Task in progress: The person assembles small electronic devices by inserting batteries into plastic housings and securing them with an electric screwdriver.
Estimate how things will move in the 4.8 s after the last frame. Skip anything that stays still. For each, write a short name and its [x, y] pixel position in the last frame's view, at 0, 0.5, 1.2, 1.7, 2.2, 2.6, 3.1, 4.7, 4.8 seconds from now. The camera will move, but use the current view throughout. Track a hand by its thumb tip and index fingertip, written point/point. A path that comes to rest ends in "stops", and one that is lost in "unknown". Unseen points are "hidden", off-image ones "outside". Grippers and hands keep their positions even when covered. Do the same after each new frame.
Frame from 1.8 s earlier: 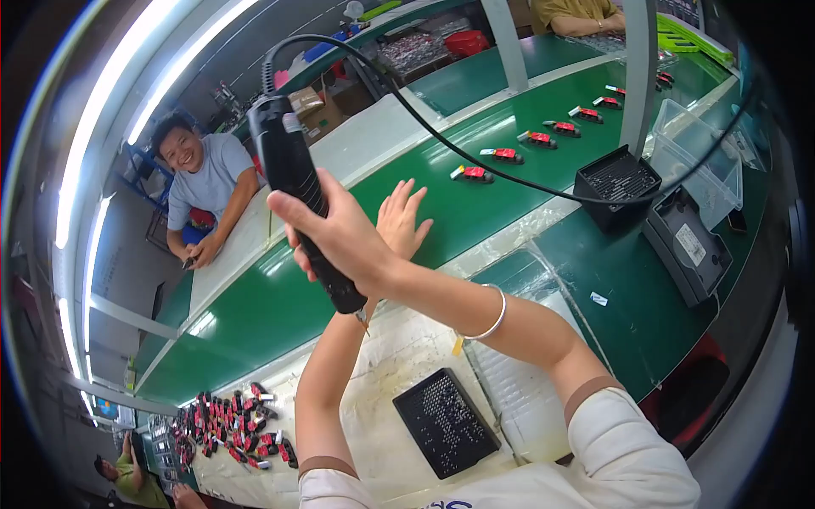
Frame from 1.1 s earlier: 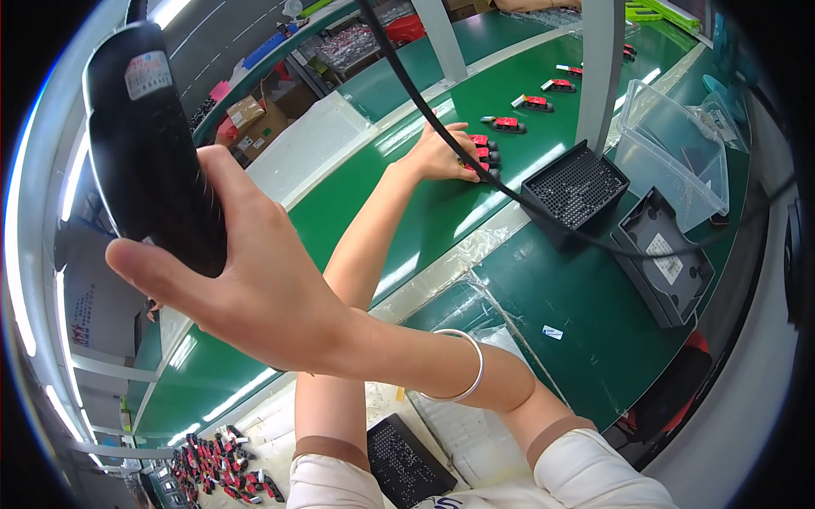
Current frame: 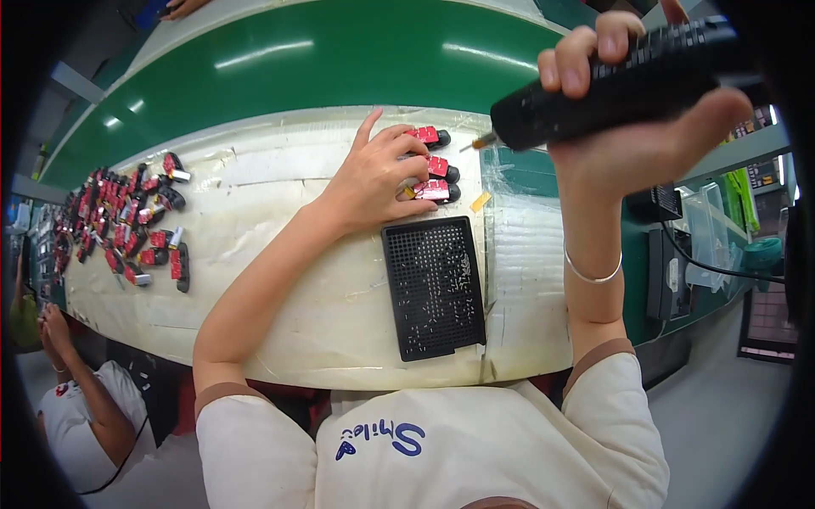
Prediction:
black electric screwdriver: [618, 87] [588, 118] [530, 177] [530, 177] [544, 196] [542, 189] hidden [551, 166] [552, 166]
red and black device with battery: [430, 191] [437, 204] stops
left hand: [424, 205]/[415, 183] [422, 211]/[429, 199] [419, 211]/[431, 202] [420, 215]/[429, 202] [438, 252]/[431, 232] [442, 244]/[423, 232] [415, 221]/[432, 207] [435, 218]/[423, 211] [436, 219]/[423, 211]

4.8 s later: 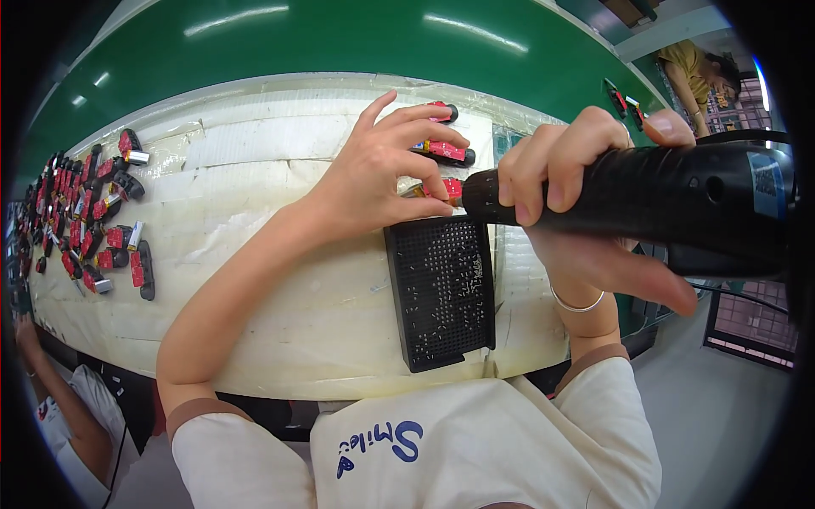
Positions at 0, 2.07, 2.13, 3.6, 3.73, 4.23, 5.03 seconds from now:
black electric screwdriver: [637, 197] [613, 133] [588, 122] [574, 164] [569, 153] [600, 204] [636, 219]
red and black device with battery: [442, 191] [437, 198] [426, 202] [440, 192] [445, 193] [426, 197] [436, 205]
left hand: [441, 209]/[428, 200] [415, 212]/[420, 193] [415, 215]/[418, 195] [427, 205]/[423, 188] [429, 205]/[426, 187] [423, 214]/[417, 189] [416, 214]/[423, 190]
right hand: [653, 347]/[609, 93] [595, 215]/[536, 68] [580, 192]/[521, 69] [531, 243]/[514, 97] [540, 233]/[506, 93] [507, 300]/[525, 120] [656, 342]/[577, 167]

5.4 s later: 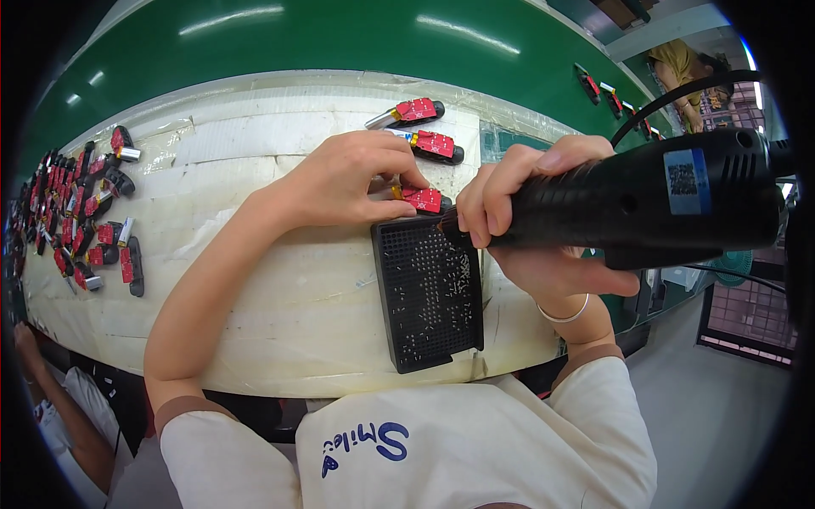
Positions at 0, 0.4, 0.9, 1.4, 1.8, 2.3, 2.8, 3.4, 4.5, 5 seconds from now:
black electric screwdriver: [621, 201] [623, 160] [615, 166] [614, 195] [625, 216] [609, 175] [600, 163] [622, 228] [625, 153] [618, 159]
red and black device with battery: [423, 200] [424, 202] [419, 200] [312, 243] stops
red and black device with battery: [434, 145] [434, 145] [434, 145] [441, 188] [443, 199] [436, 200] [434, 199] [447, 202] stops
left hand: [404, 211]/[411, 187] [402, 213]/[408, 191] [396, 206]/[403, 182] [404, 194]/[417, 173] [409, 208]/[419, 188] [409, 208]/[421, 199] [410, 208]/[420, 199] [439, 224]/[430, 211] [417, 210]/[425, 198] [411, 209]/[417, 195]
right hand: [647, 324]/[553, 158] [660, 284]/[555, 118] [662, 291]/[564, 121] [664, 322]/[572, 156] [666, 335]/[587, 161] [657, 312]/[560, 129] [654, 299]/[550, 127] [687, 359]/[646, 160] [662, 273]/[553, 114] [663, 291]/[569, 123]

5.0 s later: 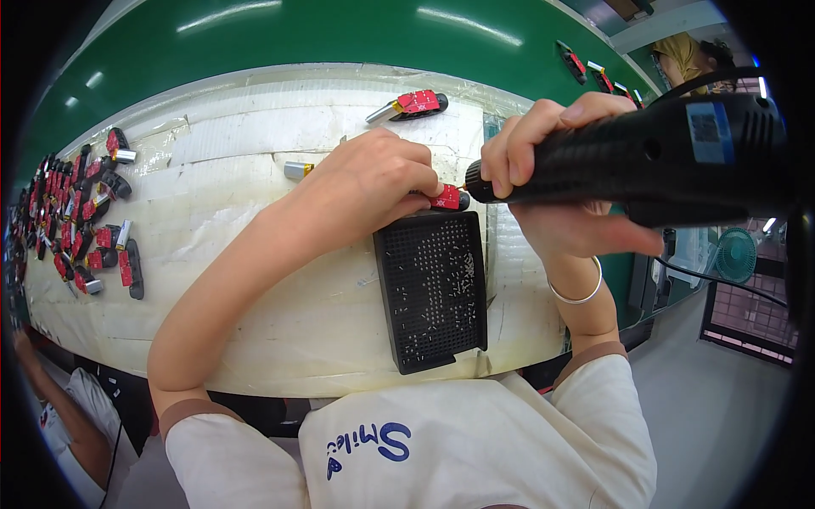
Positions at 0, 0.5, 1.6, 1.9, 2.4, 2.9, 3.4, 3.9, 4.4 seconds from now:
black electric screwdriver: [630, 159] [619, 209] [619, 228] [610, 226] [620, 218] [613, 178] [614, 168] [619, 135] [667, 83]
red and black device with battery: [446, 197] [304, 144] stops
red and black device with battery: [419, 103] [436, 160] [431, 196] [429, 194] [430, 199] [431, 196] [432, 199] [478, 179] hidden
left hand: [413, 205]/[419, 190] [407, 167]/[424, 143] [405, 199]/[420, 178] [411, 203]/[420, 177] [406, 206]/[417, 186] [407, 204]/[419, 187] [409, 206]/[418, 188] [456, 202]/[446, 173] [536, 155]/[536, 128]
right hand: [671, 297]/[580, 120] [679, 355]/[609, 176] [678, 369]/[614, 183] [664, 373]/[581, 189] [666, 367]/[625, 167] [673, 324]/[614, 131] [666, 290]/[574, 121] [697, 207]/[615, 82] [644, 51]/[625, 59]

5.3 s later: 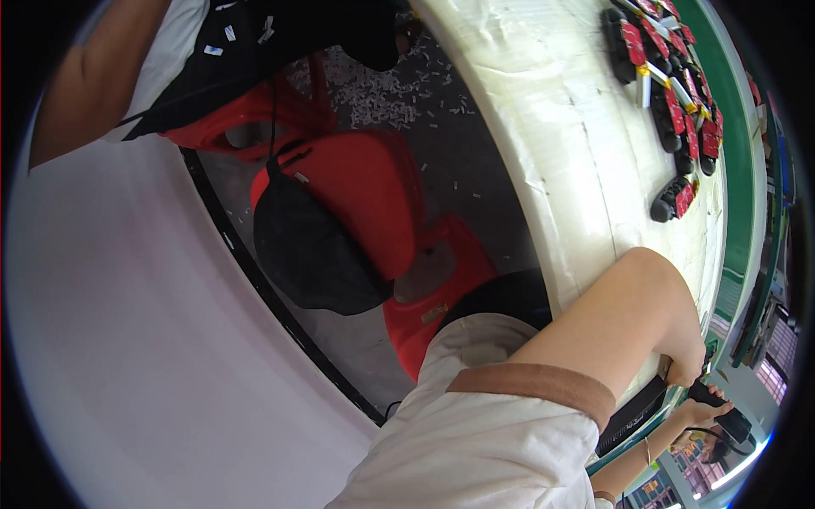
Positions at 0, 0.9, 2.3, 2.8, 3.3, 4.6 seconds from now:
black electric screwdriver: [719, 410] [702, 423] [707, 423] [706, 432] [709, 404] [714, 424]
red and black device with battery: hidden [722, 276] [734, 219] stops
red and black device with battery: [726, 386] [726, 386] hidden hidden [699, 376] [689, 370]
red and black device with battery: [716, 394] [716, 394] [716, 394] [713, 393] [711, 392] [706, 370]
red and black device with battery: [710, 412] [710, 412] [710, 412] hidden hidden [720, 367]
left hand: [675, 390]/[685, 378] [697, 248]/[706, 242] [701, 353]/[705, 350] [702, 347]/[704, 345] [696, 362]/[698, 361] [681, 352]/[690, 349]
right hand: [735, 408]/[728, 402] [706, 419]/[711, 405] [710, 422]/[714, 399] [707, 424]/[711, 407] [709, 388]/[719, 395] [708, 437]/[718, 399]

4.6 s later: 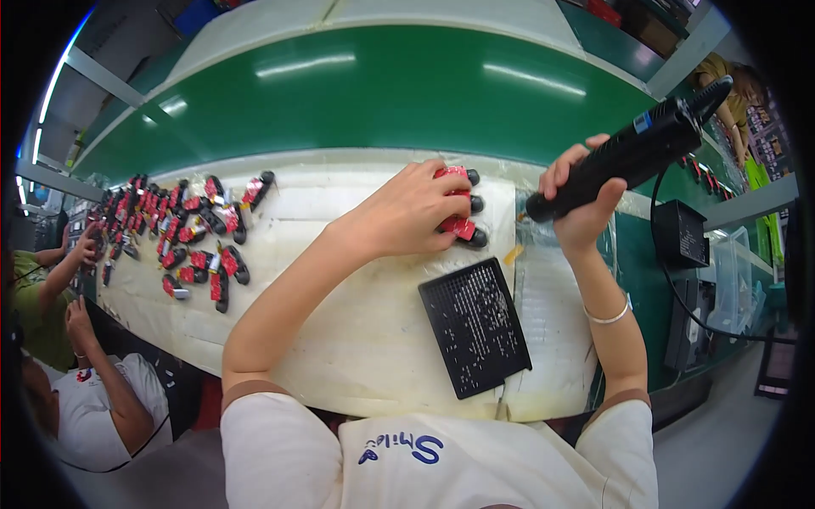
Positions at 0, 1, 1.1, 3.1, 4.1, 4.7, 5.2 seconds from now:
black electric screwdriver: [618, 159] [599, 237] [599, 237] [612, 237] [613, 235] [569, 206] [553, 208]
black perforated screw tray: [474, 327] [440, 316] [440, 316] [449, 320] [455, 326] [448, 327] [448, 327]
left hand: [454, 227]/[461, 208] [452, 373]/[470, 324] [448, 379]/[468, 329] [444, 370]/[438, 371] [445, 302]/[450, 292] [443, 251]/[462, 237] [445, 252]/[459, 237]
right hand: [627, 188]/[584, 140] [654, 349]/[561, 198] [649, 350]/[556, 201] [690, 322]/[594, 174] [680, 335]/[585, 188] [631, 328]/[519, 173] [626, 313]/[504, 174]

